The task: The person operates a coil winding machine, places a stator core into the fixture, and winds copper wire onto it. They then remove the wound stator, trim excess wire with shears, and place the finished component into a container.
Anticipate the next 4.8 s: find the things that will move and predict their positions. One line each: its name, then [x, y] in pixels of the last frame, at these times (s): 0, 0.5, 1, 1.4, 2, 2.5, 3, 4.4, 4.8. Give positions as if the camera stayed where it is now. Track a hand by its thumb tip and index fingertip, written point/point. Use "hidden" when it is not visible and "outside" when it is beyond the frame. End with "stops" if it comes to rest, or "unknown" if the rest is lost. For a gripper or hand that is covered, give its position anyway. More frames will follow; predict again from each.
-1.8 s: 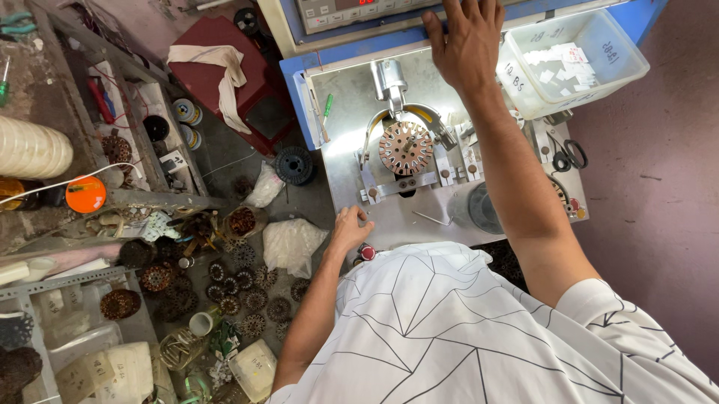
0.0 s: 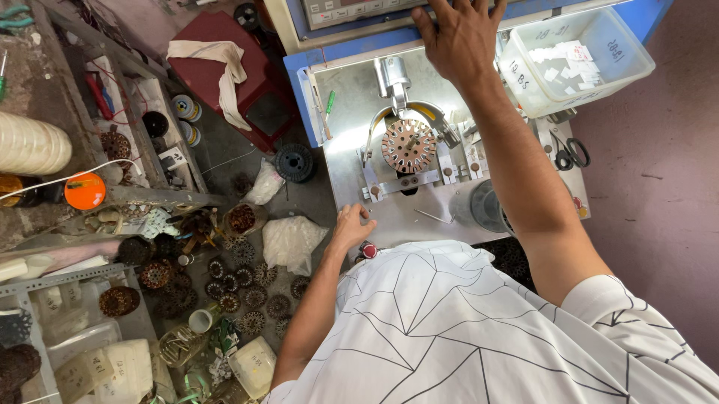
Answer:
right hand: [420, 10]/outside [421, 17]/outside [424, 24]/outside stops

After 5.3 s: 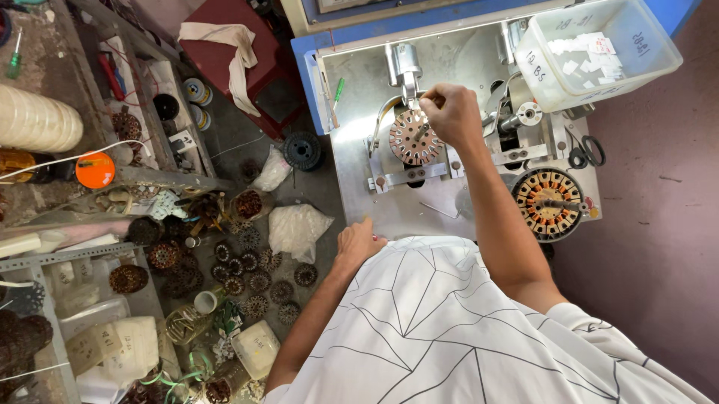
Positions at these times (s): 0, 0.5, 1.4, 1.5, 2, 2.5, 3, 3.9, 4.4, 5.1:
left hand: [383, 241]/[369, 232] [387, 258]/[379, 241] [391, 255]/[381, 242] [390, 255]/[381, 243] [382, 248]/[380, 240] [384, 249]/[381, 240] [411, 199]/[411, 200] [435, 213]/[437, 212] [439, 236]/[440, 235] [433, 243]/[436, 240]
right hand: [424, 102]/[424, 102] [457, 175]/[448, 172] [472, 229]/[466, 224] [471, 229]/[465, 224] [467, 233]/[460, 228] [476, 233]/[468, 229] [478, 238]/[472, 234] [438, 179]/[432, 178] [440, 119]/[438, 120] [417, 140]/[422, 142]

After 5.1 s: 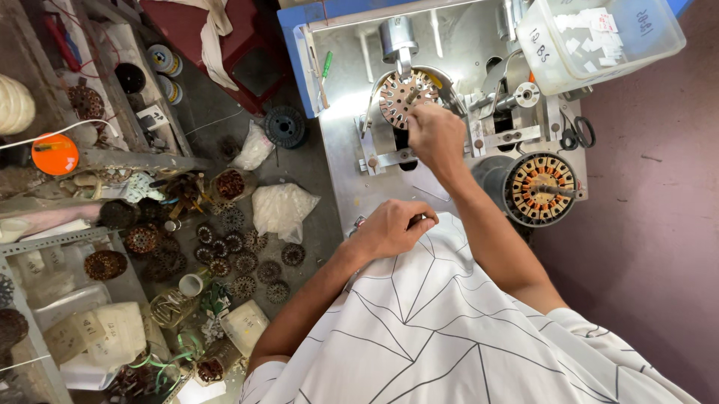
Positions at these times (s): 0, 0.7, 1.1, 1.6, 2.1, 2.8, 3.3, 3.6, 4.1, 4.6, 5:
left hand: [431, 222]/[433, 218] [423, 195]/[423, 193] [422, 188]/[421, 186] [420, 187]/[419, 186] [419, 186]/[417, 185] [422, 183]/[421, 181] [417, 182]/[416, 182] [416, 183]/[415, 182] [417, 186]/[415, 185] [419, 174]/[418, 171] [412, 100]/[413, 76]
right hand: [413, 112]/[417, 115] [410, 80]/[413, 83] [401, 106]/[404, 108] [404, 104]/[410, 107] [401, 105]/[405, 107] [413, 82]/[414, 87] [436, 96]/[428, 93] [421, 108]/[417, 106] [439, 89]/[432, 90] [429, 96]/[422, 97] [423, 100]/[419, 95]

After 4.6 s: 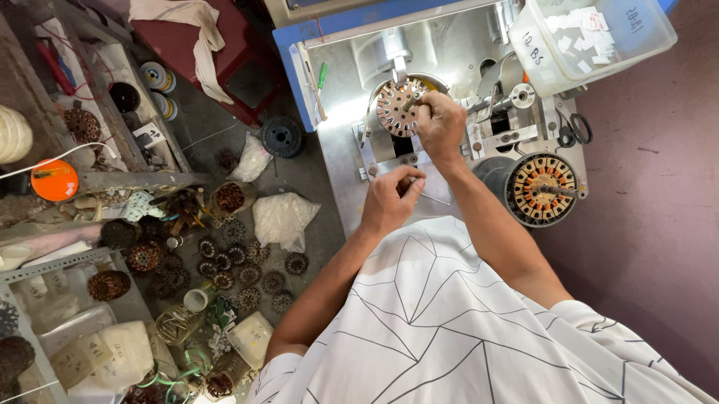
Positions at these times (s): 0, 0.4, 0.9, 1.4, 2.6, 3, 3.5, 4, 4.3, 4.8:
copper-wound stator with shaft: [543, 189] [543, 189] [543, 189] [543, 189] [543, 189] [543, 189] [543, 189] [552, 181] [565, 190] [577, 195]
left hand: [420, 178]/[420, 174] [410, 105]/[410, 82] [407, 98]/[413, 86] [409, 98]/[410, 85] [405, 170]/[404, 162] [392, 178]/[392, 171] [471, 193]/[475, 181] [549, 191]/[566, 169] [531, 191]/[538, 174] [572, 200]/[590, 170]
right hand: [426, 101]/[420, 101] [421, 104]/[416, 100] [421, 103]/[415, 102] [419, 104]/[416, 102] outside outside [667, 131]/[670, 124] [589, 202]/[598, 196] [576, 206]/[572, 206] outside

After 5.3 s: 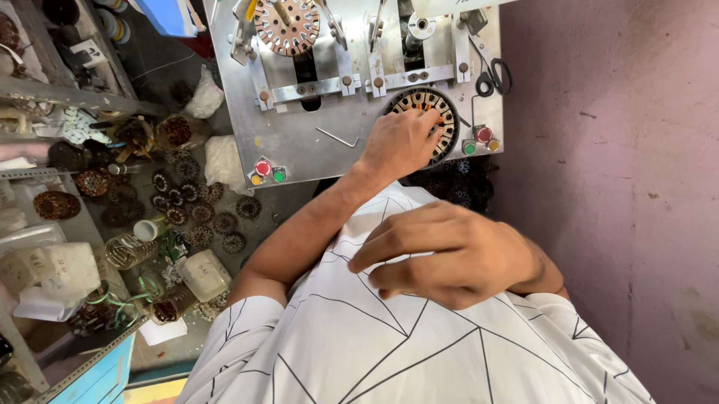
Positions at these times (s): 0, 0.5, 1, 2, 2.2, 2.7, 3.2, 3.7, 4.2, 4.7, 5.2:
copper-wound stator with shaft: [425, 121] [427, 131] [409, 135] [327, 138] [323, 132] [297, 122] [314, 129] [297, 131] [296, 127] [298, 121] [301, 107]
dark grey plastic spool: [424, 127] [426, 134] [408, 139] [327, 140] [316, 133] [306, 117] stops
small silver hex key: [338, 139] [338, 139] [348, 141] [274, 130] stops
left hand: [444, 135]/[435, 124] [439, 138]/[433, 134] [342, 136]/[343, 116] [274, 167]/[272, 164] [260, 198]/[263, 195] [306, 133]/[298, 133] [276, 123]/[282, 125] [267, 129]/[262, 110] [280, 133]/[277, 121] [264, 127]/[262, 127] [222, 138]/[222, 138]
right hand: [394, 292]/[387, 273] [463, 94]/[449, 94] [422, 110]/[423, 106] [334, 113]/[336, 112] [331, 105]/[333, 104] [350, 97]/[354, 89] [289, 174]/[294, 76] [289, 168]/[273, 81] [284, 164]/[279, 88] [276, 160]/[287, 85] [293, 118]/[303, 98]

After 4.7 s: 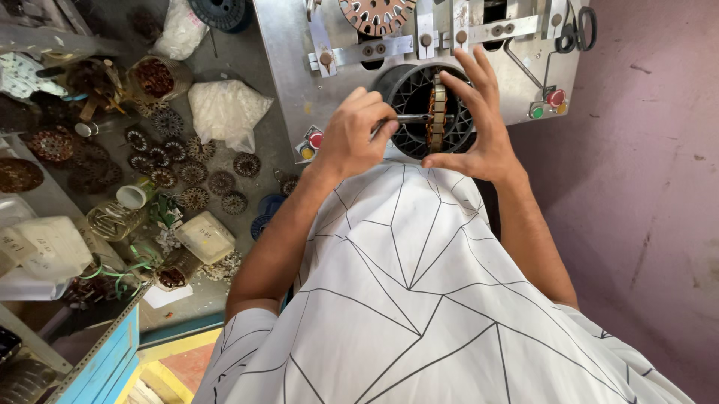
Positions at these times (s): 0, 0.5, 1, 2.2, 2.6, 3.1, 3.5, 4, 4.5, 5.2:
copper-wound stator with shaft: [437, 118] [454, 104] [465, 107] [461, 113] [450, 111] [449, 104] [438, 107] [472, 146] [483, 145] [463, 122]
left hand: [392, 125]/[389, 124] [309, 130]/[306, 129] [294, 126]/[295, 130] [428, 118]/[429, 122] [421, 100]/[421, 103] [410, 93]/[419, 101] [384, 80]/[391, 87] [512, 94]/[506, 97] [498, 118]/[520, 78] [468, 139]/[461, 130]
right hand: [418, 168]/[444, 77] [455, 122]/[468, 96] [432, 130]/[428, 117] [426, 162]/[425, 158] [481, 115]/[487, 111] [471, 104]/[473, 99] [478, 96]/[489, 96] [485, 110]/[486, 98] [515, 121]/[524, 112] [505, 115]/[516, 109]

